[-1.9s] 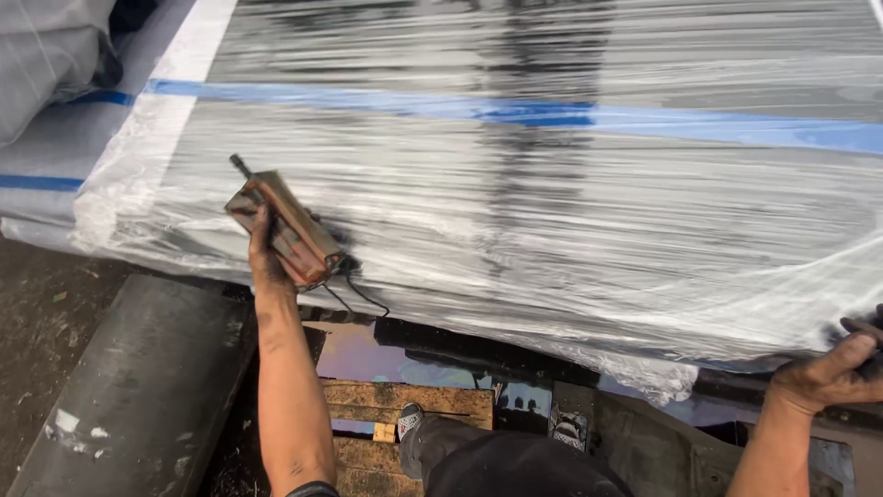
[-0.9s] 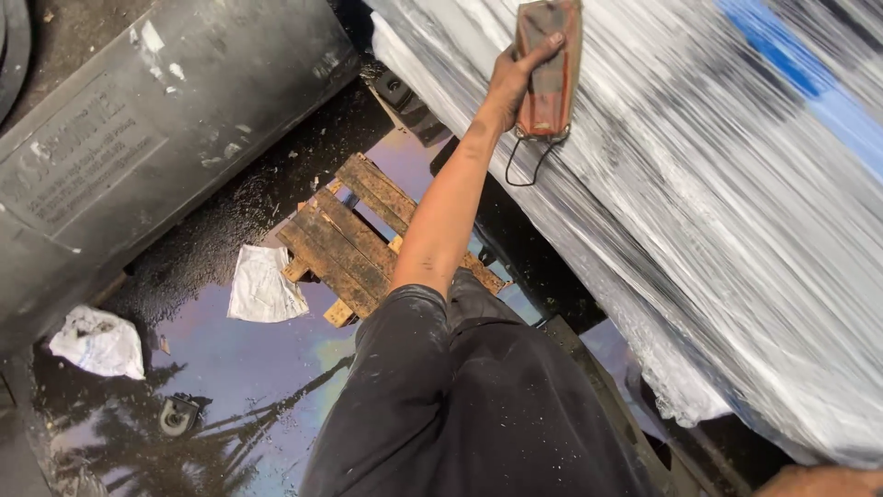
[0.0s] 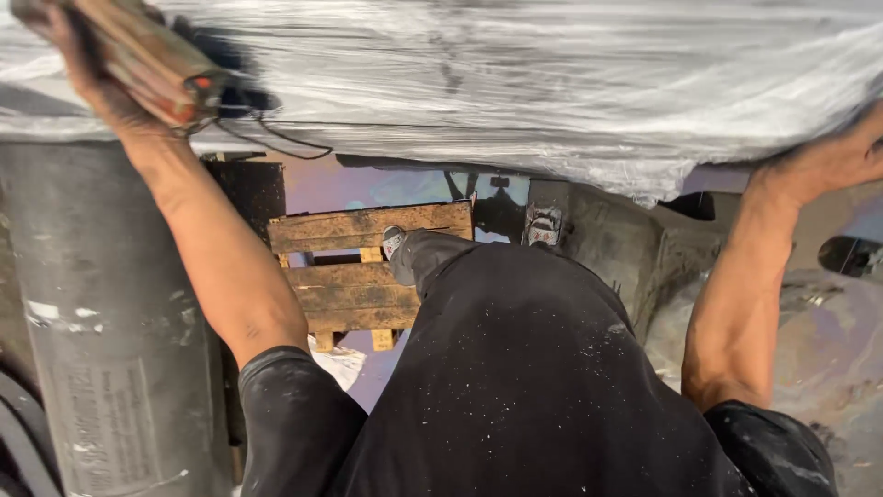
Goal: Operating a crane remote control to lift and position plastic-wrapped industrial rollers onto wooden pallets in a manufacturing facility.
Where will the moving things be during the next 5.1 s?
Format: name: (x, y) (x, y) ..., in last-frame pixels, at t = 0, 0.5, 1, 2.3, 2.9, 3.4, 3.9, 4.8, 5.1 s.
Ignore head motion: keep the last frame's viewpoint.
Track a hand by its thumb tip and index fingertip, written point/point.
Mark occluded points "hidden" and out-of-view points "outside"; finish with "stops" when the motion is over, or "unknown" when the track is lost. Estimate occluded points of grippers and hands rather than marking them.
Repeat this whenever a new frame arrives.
orange crane remote control with antenna: (138, 58) (96, 64) (182, 79) (187, 92) (191, 99) (196, 43) (311, 240) (353, 279) (362, 285)
left hand: (60, 28)/outside (45, 53)/(74, 12) (138, 56)/(160, 32) (146, 66)/(178, 49) (154, 67)/(174, 51) (162, 11)/(181, 2) (272, 234)/(296, 199) (316, 280)/(337, 248) (324, 289)/(348, 256)
right hand: outside/(870, 92) (866, 70)/(872, 50) (838, 132)/(866, 125) (810, 208)/(857, 234) (779, 208)/(812, 220) (762, 142)/(796, 152) (733, 114)/(744, 97) (711, 65)/(761, 43) outside

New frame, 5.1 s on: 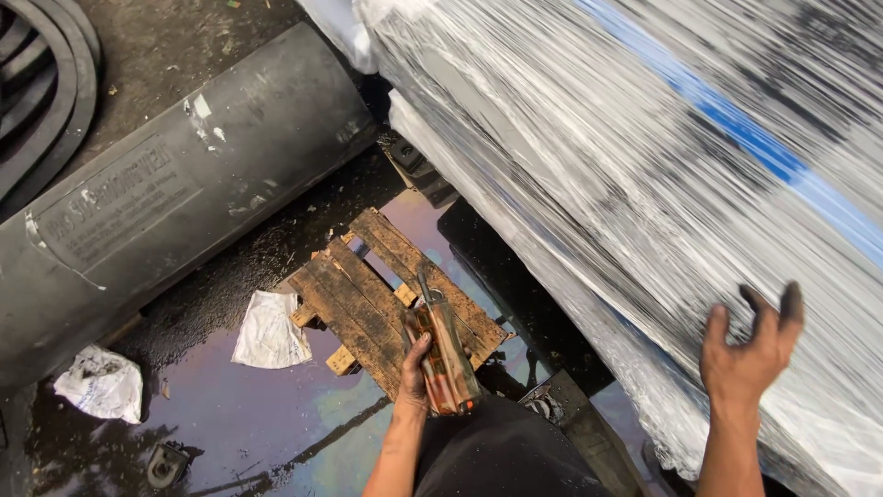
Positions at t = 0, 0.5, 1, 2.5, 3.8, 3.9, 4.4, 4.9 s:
orange crane remote control with antenna: (444, 359) (442, 371) (463, 362) (502, 380) (633, 182) (616, 191) (649, 120) (696, 171)
left hand: (428, 340)/(447, 330) (428, 352)/(449, 346) (453, 340)/(469, 327) (502, 352)/(507, 350) (646, 168)/(636, 166) (637, 168)/(628, 166) (672, 96)/(659, 89) (727, 154)/(715, 152)
right hand: (720, 309)/(740, 299) (641, 247)/(664, 229) (658, 265)/(671, 247) (661, 290)/(678, 273) (800, 346)/(830, 327) (795, 347)/(830, 335) outside outside

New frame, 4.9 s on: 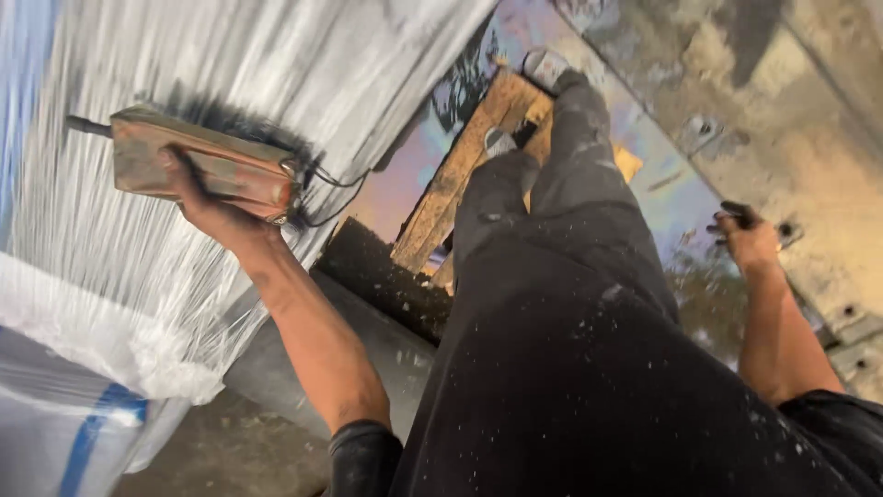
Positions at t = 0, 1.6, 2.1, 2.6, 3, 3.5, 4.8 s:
orange crane remote control with antenna: (204, 168) hidden hidden (247, 100) (402, 109) (393, 100) (403, 124)
grey and white shoe: (546, 68) (721, 60) (760, 56) (684, 126) (593, 181) (593, 181) hidden
right hand: (722, 214)/(721, 204) (726, 70)/(734, 61) (760, 75)/(770, 69) (669, 173)/(672, 179) (671, 147)/(664, 144) outside (351, 15)/(331, 1)

